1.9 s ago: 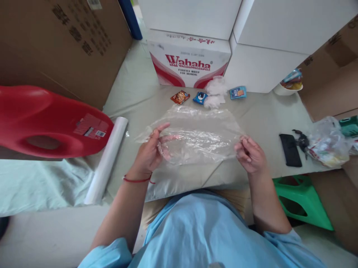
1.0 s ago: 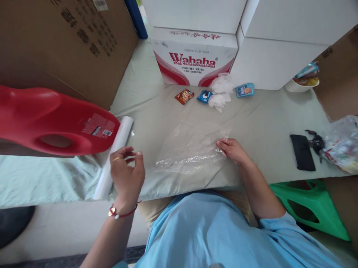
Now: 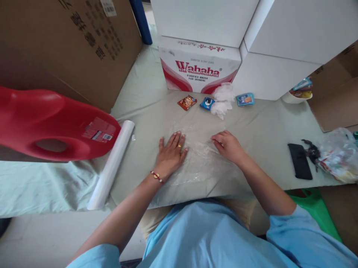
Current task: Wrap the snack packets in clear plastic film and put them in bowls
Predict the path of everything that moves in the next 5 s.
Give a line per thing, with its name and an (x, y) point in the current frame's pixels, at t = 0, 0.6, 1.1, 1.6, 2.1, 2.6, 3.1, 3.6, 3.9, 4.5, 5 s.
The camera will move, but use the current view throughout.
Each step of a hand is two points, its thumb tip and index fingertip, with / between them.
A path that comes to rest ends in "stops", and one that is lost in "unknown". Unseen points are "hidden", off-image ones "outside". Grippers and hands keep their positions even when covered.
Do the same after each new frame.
red-brown snack packet: (187, 102) (190, 111) (201, 143) (198, 150) (226, 130) (197, 143) (197, 143) hidden hidden hidden hidden
dark blue snack packet: (207, 103) (207, 103) (207, 103) (207, 103) (207, 103) (207, 103) (203, 104) (197, 141) (196, 143) (196, 144) (199, 145)
left hand: (186, 148)/(185, 136) (187, 149)/(186, 136) (187, 150)/(184, 134) (187, 149)/(183, 134) (187, 148)/(183, 134) (186, 148)/(183, 134) (185, 148)/(183, 135) (185, 148)/(183, 135) (186, 148)/(184, 135) (186, 148)/(183, 135) (174, 170)/(173, 152)
right hand: (214, 139)/(210, 140) (194, 115)/(193, 109) (202, 138)/(210, 143) (204, 155)/(195, 144) (222, 138)/(218, 126) (196, 138)/(195, 132) (204, 106)/(204, 104) (200, 138)/(200, 134) (197, 148)/(193, 133) (197, 150)/(193, 138) (219, 179)/(216, 166)

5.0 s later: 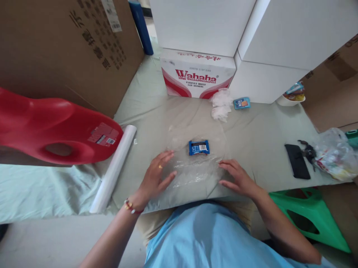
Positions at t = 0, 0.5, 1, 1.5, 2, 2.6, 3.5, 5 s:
clear plastic film sheet: (197, 156) (197, 151) (190, 147) (188, 142) (185, 143) (187, 146) (200, 143) (202, 141)
dark blue snack packet: (199, 147) (199, 147) (199, 147) (205, 146) (200, 147) (194, 148) (201, 144) (204, 139)
left hand: (175, 172)/(174, 154) (168, 156)/(167, 159) (151, 133)/(151, 129) (200, 150)/(204, 145) (199, 151)/(204, 148) (161, 131)/(164, 131) (197, 148)/(204, 146) (176, 176)/(180, 175)
right hand: (220, 180)/(216, 167) (224, 159)/(222, 162) (218, 136)/(217, 137) (195, 130)/(191, 119) (198, 138)/(195, 140) (201, 153)/(191, 152) (209, 152)/(202, 147) (200, 141)/(199, 137)

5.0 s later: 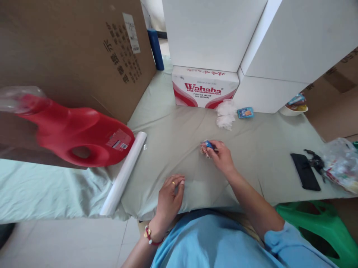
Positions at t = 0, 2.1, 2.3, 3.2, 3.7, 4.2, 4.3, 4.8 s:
clear plastic film sheet: (208, 147) (255, 111) (259, 113) stops
clear plastic film sheet: hidden (222, 122) (221, 122) (207, 152) (208, 155) (203, 157) (205, 158) (206, 158)
left hand: (183, 180)/(186, 181) (160, 190)/(160, 177) (161, 189)/(161, 178) (199, 159)/(194, 161) (201, 167)/(199, 170) (176, 161)/(175, 165) (179, 161)/(178, 165) (182, 166)/(183, 168)
right hand: (206, 147)/(204, 143) (253, 110)/(251, 110) (230, 120)/(225, 118) (220, 164)/(223, 169) (212, 163)/(213, 157) (234, 151)/(235, 151) (226, 151)/(225, 150) (194, 153)/(191, 147)

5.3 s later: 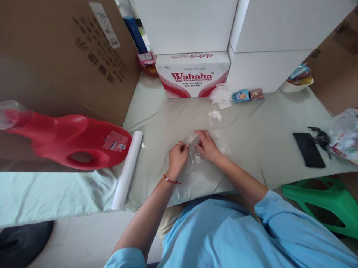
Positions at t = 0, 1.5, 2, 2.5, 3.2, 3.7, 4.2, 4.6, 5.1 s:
small crumpled film scrap: (215, 115) (215, 115) (212, 113) (225, 106) stops
translucent pink bowl: (149, 68) (149, 68) (149, 68) (149, 68) (155, 95) (177, 74) (195, 88) (218, 113) (257, 144)
pink snack packet: (146, 58) (146, 58) (146, 58) (146, 58) (137, 91) (160, 97) (186, 103) stops
left hand: (188, 146)/(188, 148) (187, 143)/(181, 133) (182, 152)/(176, 141) (177, 134)/(172, 129) (157, 113)/(157, 112) (159, 104)/(150, 104) (167, 99)/(168, 101) (180, 126)/(185, 122) (193, 149)/(194, 143)
right hand: (196, 143)/(193, 132) (241, 154)/(239, 154) (210, 116)/(213, 109) (218, 129)/(214, 128) (245, 147)/(241, 146) (244, 151)/(240, 150) (254, 156)/(249, 155) (258, 160)/(249, 138) (273, 176)/(270, 173)

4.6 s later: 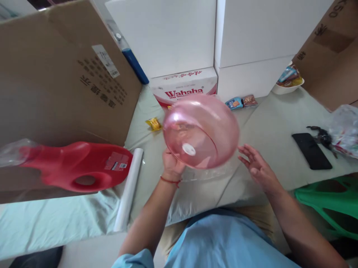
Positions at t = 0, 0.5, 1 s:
translucent pink bowl: (201, 131) (246, 155) (292, 112)
left hand: (175, 141)/(180, 137) (191, 162)/(192, 155) (187, 171)/(186, 160)
right hand: (252, 169)/(243, 146) (269, 186)/(267, 182) (278, 127)/(278, 123)

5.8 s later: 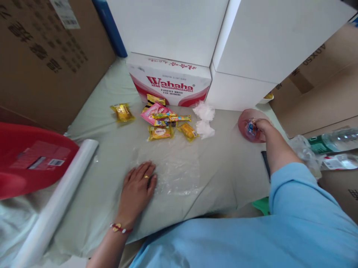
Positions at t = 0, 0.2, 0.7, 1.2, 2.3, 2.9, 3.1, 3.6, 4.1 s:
red-brown snack packet: (253, 122) (247, 118) stops
clear plastic film sheet: (171, 168) (171, 168) (171, 168) (171, 168) (171, 168) (171, 168) (171, 168) (171, 168) (180, 169)
gold snack packet: (187, 132) (187, 132) (187, 132) (187, 132) (186, 131) (223, 126) (180, 164) (177, 165) (177, 165)
left hand: (155, 176)/(155, 166) (155, 176)/(155, 166) (155, 176)/(156, 166) (158, 179)/(158, 165) (153, 176)/(149, 159) (153, 176)/(149, 159) (153, 176)/(150, 160) (142, 189)/(151, 176) (143, 196)/(147, 198)
right hand: (247, 118)/(249, 116) (257, 117)/(259, 119) (247, 134)/(245, 129) (177, 212)/(168, 197) (184, 132)/(189, 127) (216, 131)/(223, 121) (182, 169)/(178, 158) (191, 185)/(187, 171) (200, 189)/(195, 190)

